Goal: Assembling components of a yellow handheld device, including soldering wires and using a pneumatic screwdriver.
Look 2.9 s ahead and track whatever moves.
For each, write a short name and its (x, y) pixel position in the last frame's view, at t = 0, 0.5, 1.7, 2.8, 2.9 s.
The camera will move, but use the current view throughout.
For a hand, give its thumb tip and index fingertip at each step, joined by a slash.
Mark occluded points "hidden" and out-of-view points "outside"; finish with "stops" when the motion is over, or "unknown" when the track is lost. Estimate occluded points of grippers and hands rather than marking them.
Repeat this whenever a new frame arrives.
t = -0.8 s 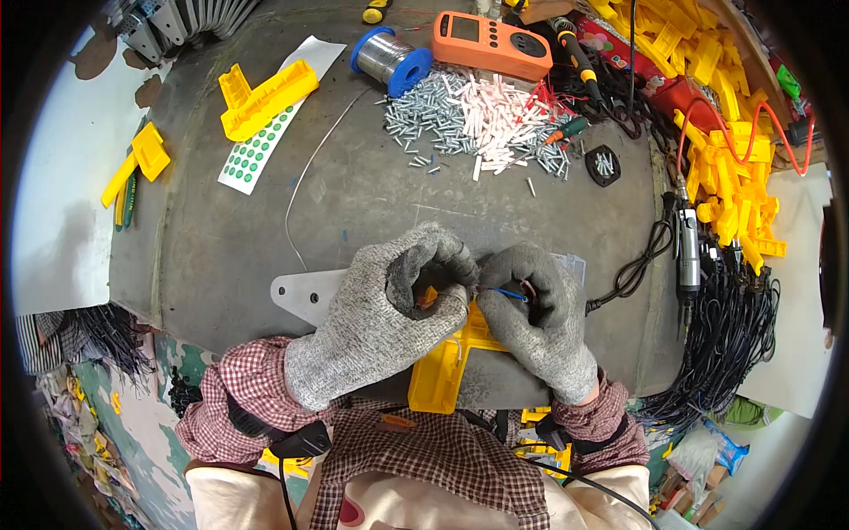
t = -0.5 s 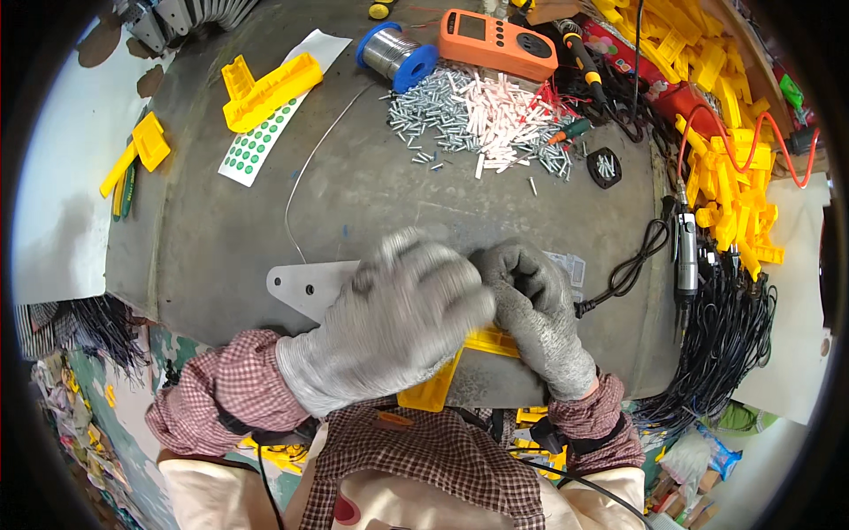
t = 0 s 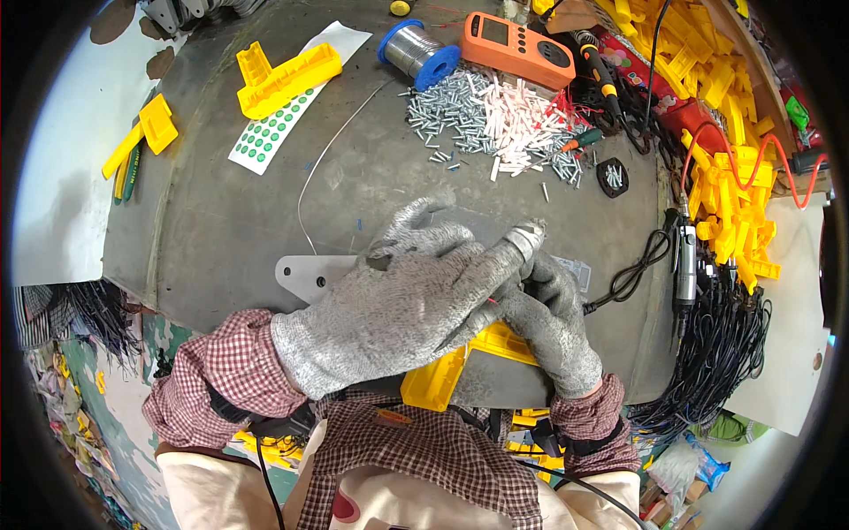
yellow device housing with metal plate: (458, 347) (452, 356) (449, 329) (457, 329) (457, 331)
thin red and blue wires: (494, 301) (472, 298) hidden (477, 280) (474, 284)
left hand: (476, 308)/(522, 236) (489, 325)/(519, 235) (455, 299)/(498, 214) (430, 342)/(452, 331) (433, 342)/(455, 329)
right hand: (495, 292)/(489, 286) (493, 325)/(503, 309) (495, 321)/(491, 291) (508, 292)/(501, 263) (524, 291)/(515, 262)

